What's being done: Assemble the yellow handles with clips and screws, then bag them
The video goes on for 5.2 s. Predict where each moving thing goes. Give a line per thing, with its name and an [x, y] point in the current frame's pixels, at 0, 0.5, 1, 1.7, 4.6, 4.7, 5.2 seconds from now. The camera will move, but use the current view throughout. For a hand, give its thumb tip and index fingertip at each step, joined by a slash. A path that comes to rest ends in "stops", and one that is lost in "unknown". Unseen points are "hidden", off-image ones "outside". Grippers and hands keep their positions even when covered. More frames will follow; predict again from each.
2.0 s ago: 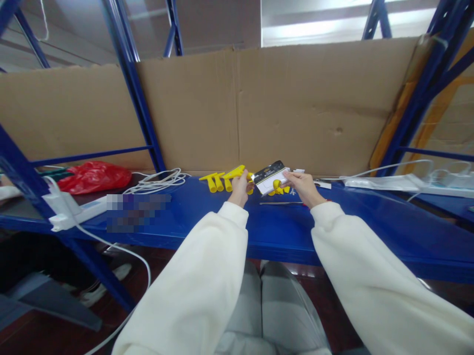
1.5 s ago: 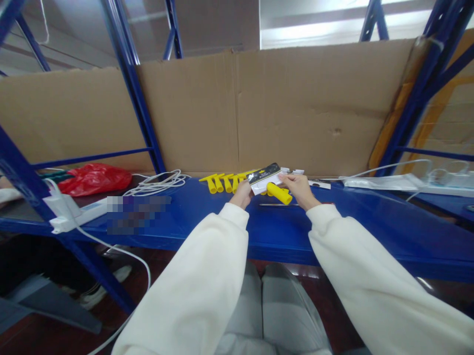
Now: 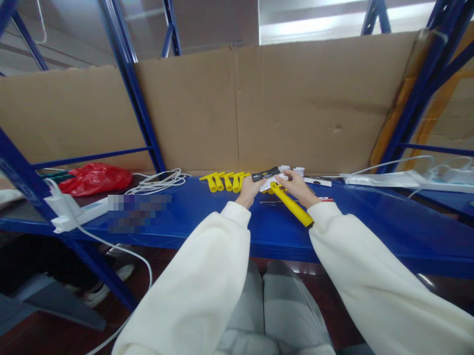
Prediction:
yellow scraper with black-and-white card: [284, 196] [280, 196] [283, 194] hidden hidden hidden [407, 198]
left hand: [266, 180]/[264, 177] [257, 179]/[252, 173] [261, 180]/[254, 171] [260, 180]/[254, 174] [260, 186]/[260, 178] [259, 187]/[260, 179] [259, 196]/[264, 187]
right hand: [274, 176]/[278, 171] [268, 197]/[265, 177] [275, 200]/[263, 188] unknown

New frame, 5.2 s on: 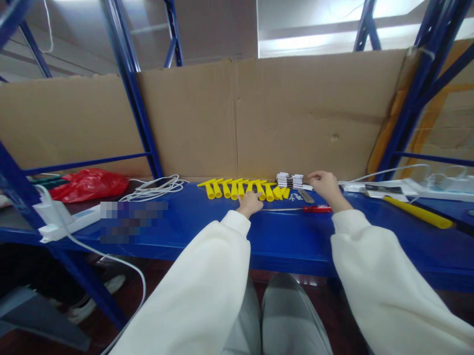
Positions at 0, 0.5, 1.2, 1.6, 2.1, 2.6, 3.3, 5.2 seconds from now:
yellow T-shaped scraper handle: [251, 187] [251, 187] [255, 173] [265, 169] [283, 186] [262, 196] [246, 201] [250, 201]
grey metal blade: hidden hidden hidden hidden hidden hidden [305, 195] [274, 191]
left hand: [258, 203]/[263, 193] [264, 199]/[268, 194] [256, 171]/[254, 170] [253, 174]/[254, 167] [267, 195]/[271, 183] [258, 198]/[266, 188] [256, 200]/[262, 194] [259, 201]/[267, 194]
right hand: [313, 178]/[306, 176] [310, 190]/[303, 190] [308, 190]/[301, 189] [299, 176]/[296, 182] [308, 178]/[306, 180] [278, 192]/[280, 193] [313, 196]/[309, 195] [279, 192]/[282, 194]

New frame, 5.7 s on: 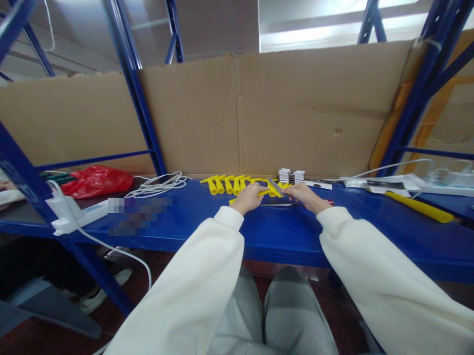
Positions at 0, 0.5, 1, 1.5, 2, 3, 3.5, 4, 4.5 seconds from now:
grey metal blade: [276, 187] [276, 184] [278, 185] [280, 189] [281, 192] [288, 199] [277, 192] stops
left hand: [262, 195]/[269, 189] [261, 195]/[272, 186] [259, 197]/[276, 188] [262, 198]/[279, 191] [265, 198]/[277, 191] [271, 199]/[284, 192] [265, 196]/[273, 189] stops
right hand: [280, 190]/[282, 195] [280, 193]/[283, 198] [276, 193]/[282, 197] [274, 198]/[284, 200] [274, 199]/[284, 202] [276, 182]/[287, 189] [279, 178]/[284, 184] [278, 189]/[283, 188] unknown

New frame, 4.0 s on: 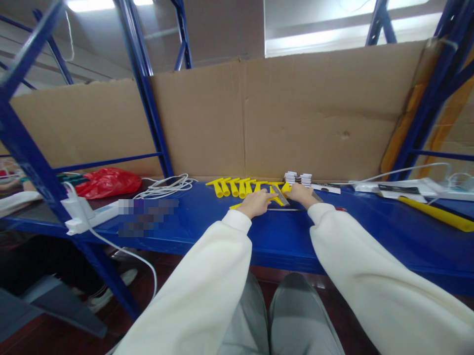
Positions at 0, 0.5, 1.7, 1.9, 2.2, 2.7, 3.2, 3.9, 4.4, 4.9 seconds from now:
yellow plastic clip plate: [286, 188] hidden [296, 186] [294, 185] [287, 186] [278, 194] [279, 198] [285, 202] stops
left hand: [269, 201]/[277, 194] [269, 201]/[276, 194] [269, 203]/[277, 192] [270, 203]/[276, 190] [269, 203]/[274, 187] [270, 204]/[274, 184] [269, 203]/[276, 192] [276, 203]/[285, 193] [275, 203]/[279, 196] [274, 205]/[279, 198]

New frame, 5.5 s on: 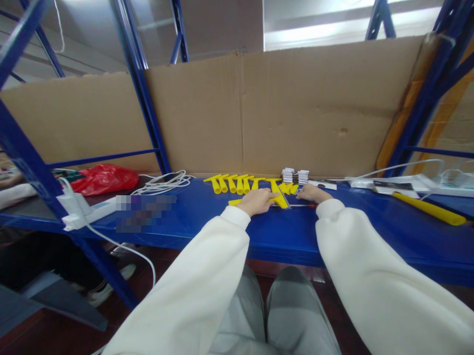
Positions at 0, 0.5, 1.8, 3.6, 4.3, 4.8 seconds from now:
yellow T-shaped scraper handle: [256, 200] [258, 202] [259, 203] [244, 184] [250, 199] [252, 206]
yellow plastic clip plate: [281, 199] [284, 202] [285, 205] [244, 160] [252, 177] [260, 185]
left hand: [273, 202]/[278, 195] [275, 204]/[281, 198] [276, 205]/[282, 200] [251, 165]/[249, 173] [261, 180]/[256, 182] [265, 191]/[263, 190]
right hand: [293, 196]/[295, 195] [292, 192]/[292, 194] [281, 193]/[279, 189] [307, 194]/[304, 194] stops

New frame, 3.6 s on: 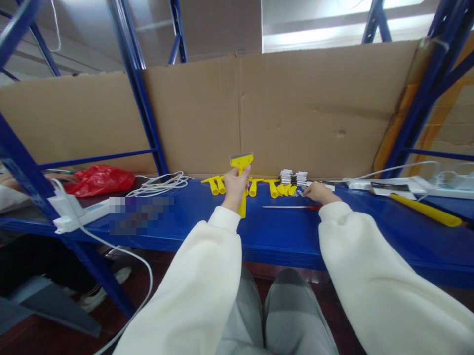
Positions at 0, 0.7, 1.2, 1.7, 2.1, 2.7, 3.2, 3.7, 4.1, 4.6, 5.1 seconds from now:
yellow T-shaped scraper handle: [242, 185] [248, 201] [250, 208] [251, 209] [251, 209] [252, 208] [253, 207] [249, 208] stops
yellow plastic clip plate: [242, 161] [250, 178] [258, 187] [262, 189] [263, 189] [264, 187] [264, 185] [257, 188] stops
left hand: [249, 166]/[247, 175] [259, 181]/[254, 183] [263, 193]/[262, 192] [264, 195]/[264, 194] [267, 195]/[266, 195] [268, 193]/[266, 196] [268, 191]/[266, 194] [261, 194]/[259, 196] [259, 199]/[258, 199] stops
right hand: [306, 195]/[302, 196] [303, 196]/[301, 197] [303, 193]/[299, 194] [296, 192]/[293, 196] [274, 191]/[274, 194] [270, 193]/[270, 192] [269, 189]/[271, 191] [294, 190]/[297, 193] [305, 210]/[307, 208] [305, 213]/[308, 209] [304, 209]/[308, 206]

